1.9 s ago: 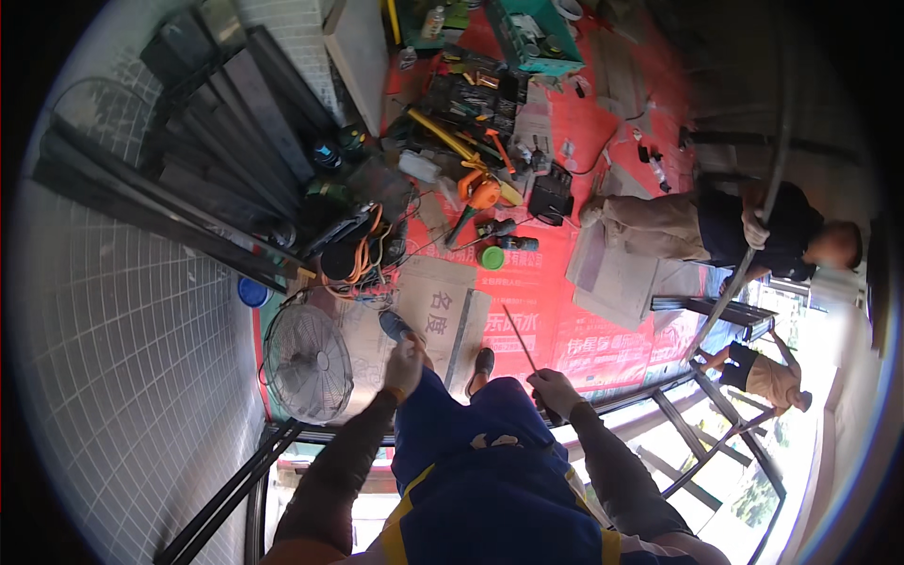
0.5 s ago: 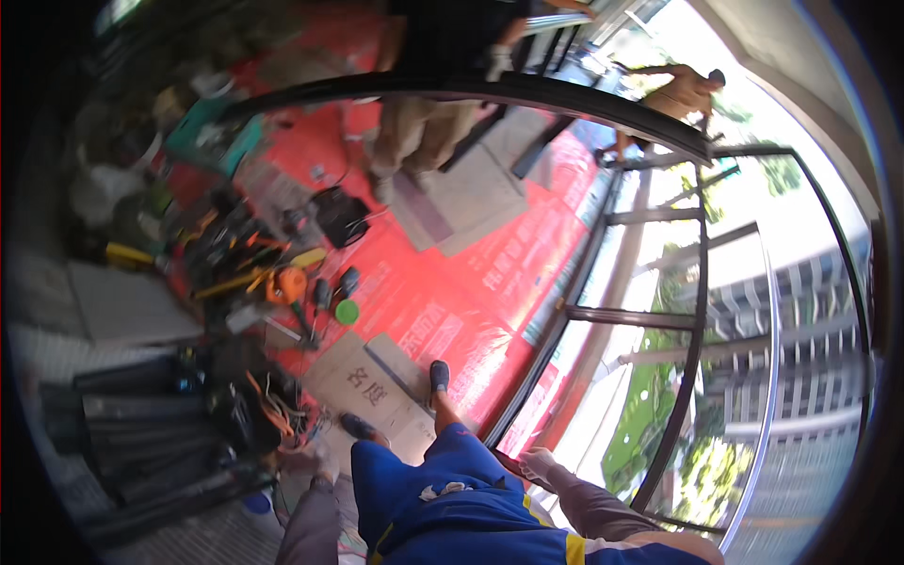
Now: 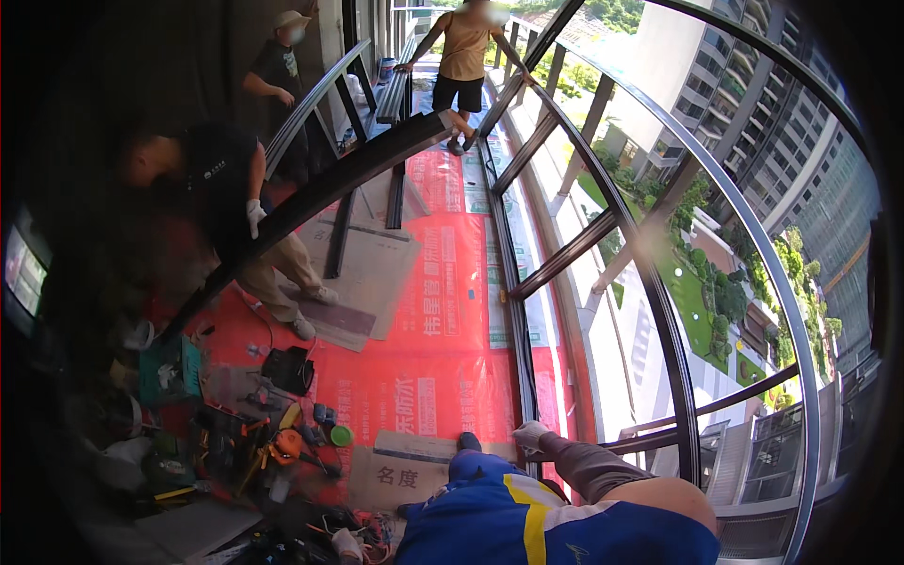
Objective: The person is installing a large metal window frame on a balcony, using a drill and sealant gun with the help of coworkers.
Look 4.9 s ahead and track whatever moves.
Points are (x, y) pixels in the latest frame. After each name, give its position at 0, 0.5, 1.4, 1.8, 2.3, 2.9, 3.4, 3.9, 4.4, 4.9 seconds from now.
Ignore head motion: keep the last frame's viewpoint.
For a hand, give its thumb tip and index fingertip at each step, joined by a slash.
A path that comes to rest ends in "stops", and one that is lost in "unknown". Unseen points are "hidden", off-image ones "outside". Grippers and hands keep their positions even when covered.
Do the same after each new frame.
left hand: (356, 531)/(359, 530) (381, 476)/(379, 474) (341, 420)/(346, 425) (336, 429)/(342, 434) (335, 434)/(341, 435) (341, 377)/(343, 380) (347, 356)/(349, 363) (374, 319)/(372, 323) (394, 405)/(392, 410) (420, 402)/(423, 399)
right hand: (515, 439)/(514, 440) (545, 414)/(543, 421) (491, 367)/(491, 372) (504, 382)/(506, 387) (483, 354)/(484, 357) (502, 315)/(499, 319) (491, 266)/(488, 271) (497, 281)/(496, 284) (547, 298)/(547, 304) (499, 268)/(497, 275)

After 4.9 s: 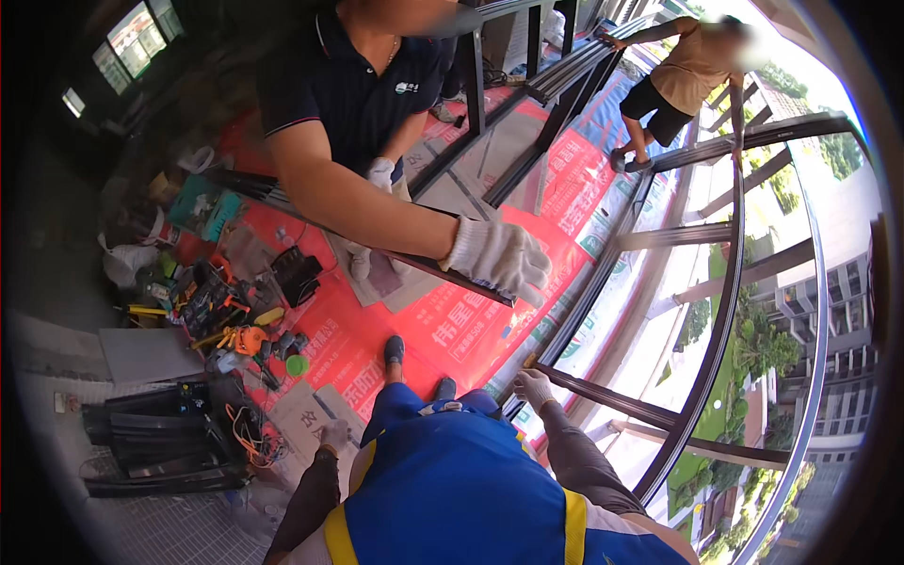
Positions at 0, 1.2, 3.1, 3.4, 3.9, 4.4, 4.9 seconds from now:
left hand: (346, 424)/(351, 423) (359, 394)/(362, 399) (350, 423)/(353, 429) (342, 445)/(345, 445) (318, 443)/(325, 444) (313, 441)/(292, 423) (350, 380)/(344, 370)
right hand: (520, 372)/(516, 373) (529, 411)/(525, 414) (525, 402)/(520, 410) (504, 360)/(503, 363) (411, 368)/(413, 366) (449, 399)/(451, 396) (531, 434)/(527, 432)

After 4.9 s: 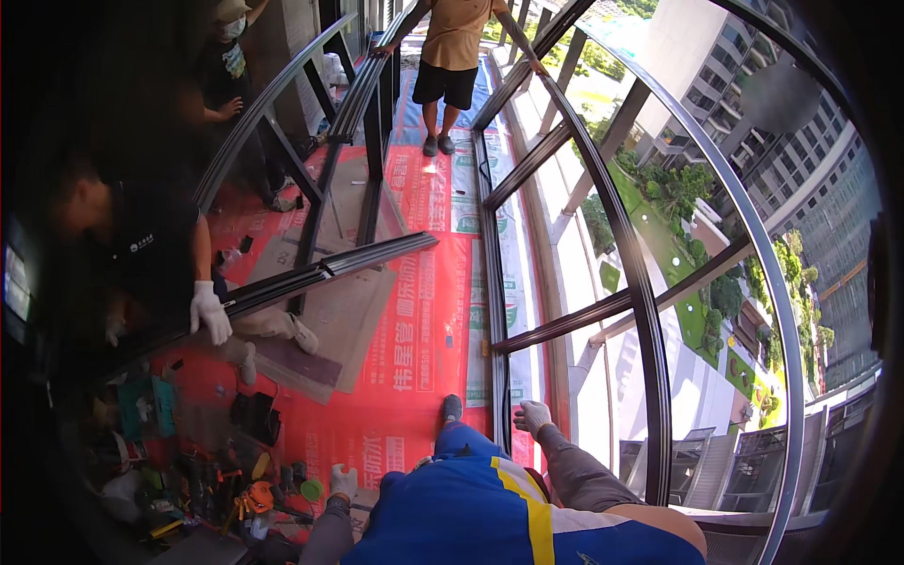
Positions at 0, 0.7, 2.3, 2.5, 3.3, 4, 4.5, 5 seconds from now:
left hand: (349, 471)/(339, 466) (371, 380)/(366, 383) (470, 149)/(466, 148) (469, 144)/(466, 141) (469, 147)/(469, 145) (470, 140)/(468, 142) (473, 151)/(469, 149) (471, 149)/(468, 149)
right hand: (521, 400)/(517, 401) (592, 239)/(598, 236) (579, 109)/(588, 117) unknown

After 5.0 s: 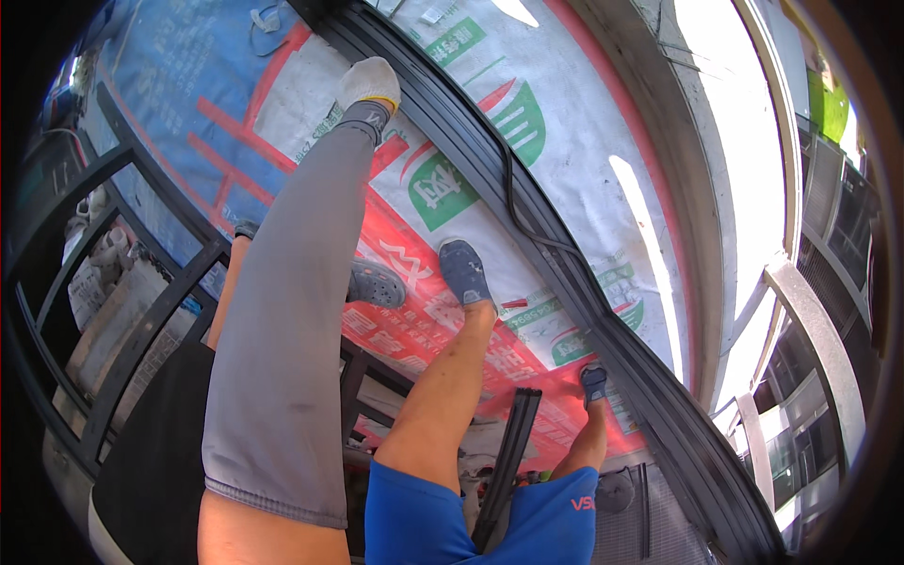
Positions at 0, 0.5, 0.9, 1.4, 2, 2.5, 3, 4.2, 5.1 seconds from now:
left hand: (390, 78)/(379, 79) (361, 106)/(379, 95) (418, 81)/(396, 61) (425, 78)/(408, 73) (543, 330)/(551, 344) outside outside (567, 561)/(575, 559) (568, 561)/(569, 564)

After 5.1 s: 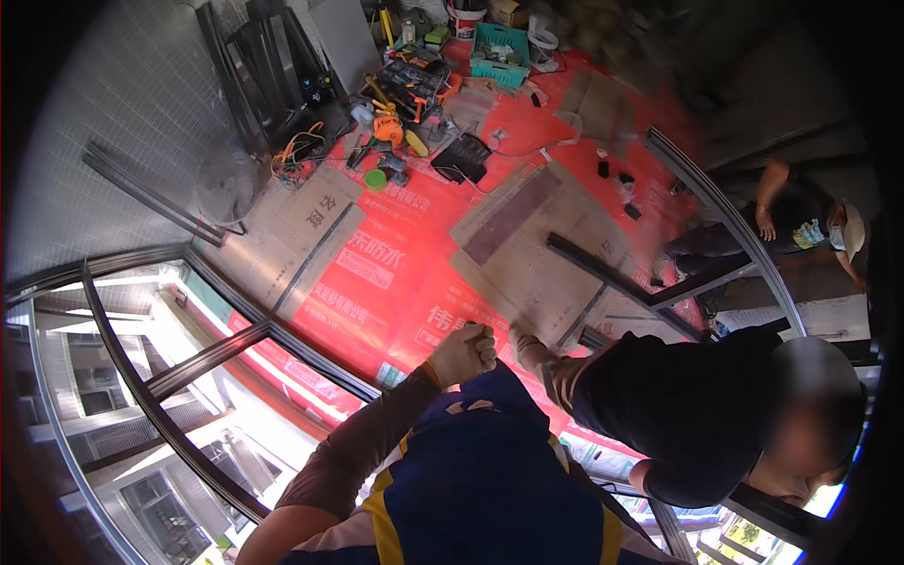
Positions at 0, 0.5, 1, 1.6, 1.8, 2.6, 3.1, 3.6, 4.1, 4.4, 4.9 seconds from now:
cordless drill: (395, 172) (395, 172) (395, 172) (395, 172) (412, 189) (490, 331) (449, 414) (454, 448) (485, 504) (510, 530) (585, 548)
left hand: (479, 325)/(483, 333) (389, 230)/(390, 252) (368, 167)/(367, 183) (388, 172)/(387, 179) (401, 196)/(396, 202) (516, 221)/(505, 222) (541, 237)/(539, 242) (616, 394)/(608, 399) (596, 507)/(587, 507) (625, 516)/(622, 517) (672, 474)/(671, 476)
right hand: (664, 479)/(659, 484) (512, 364)/(509, 373) (459, 370)/(454, 377) (373, 347)/(365, 358) (410, 290)/(415, 305) (477, 331)/(479, 336) (445, 409)/(434, 406) (458, 435)/(450, 431) (488, 494)/(480, 491) (514, 522)/(507, 521) (593, 538)/(585, 539)

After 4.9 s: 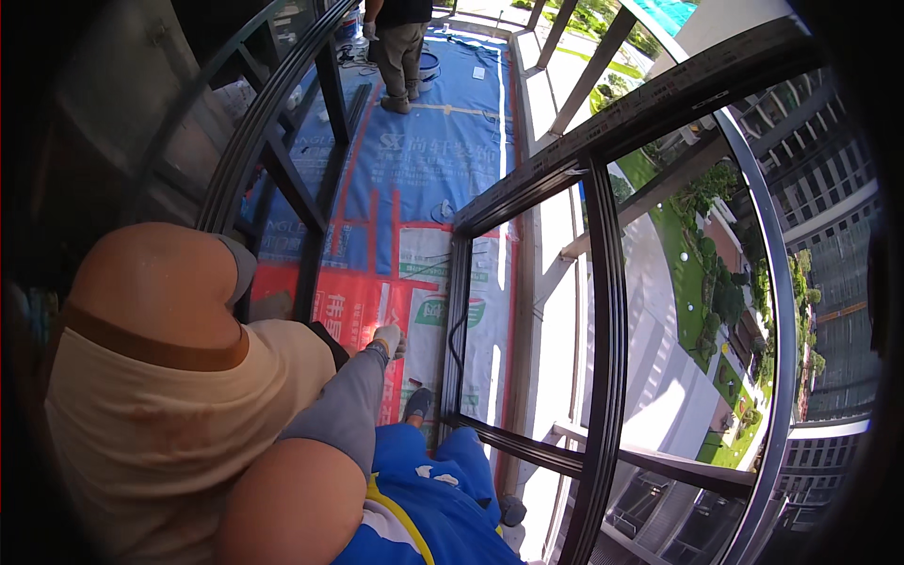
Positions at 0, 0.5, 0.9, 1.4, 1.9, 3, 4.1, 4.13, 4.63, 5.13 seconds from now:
cordless drill: (511, 513) (548, 363) (551, 243) (535, 187) hidden (470, 59) (457, 79) stops
left hand: (412, 331)/(414, 336) (383, 257)/(390, 258) (350, 267)/(355, 267) (367, 162)/(373, 166) (386, 101)/(390, 106) (407, 41)/(411, 45) (419, 106)/(421, 107) (417, 110)/(419, 112) (418, 115)/(419, 114) (394, 108)/(388, 107)
right hand: (493, 513)/(497, 514) (539, 376)/(540, 381) (547, 252)/(549, 256) (524, 190)/(529, 199) (517, 131)/(521, 139) (472, 60)/(476, 59) (463, 80)/(464, 77) stops

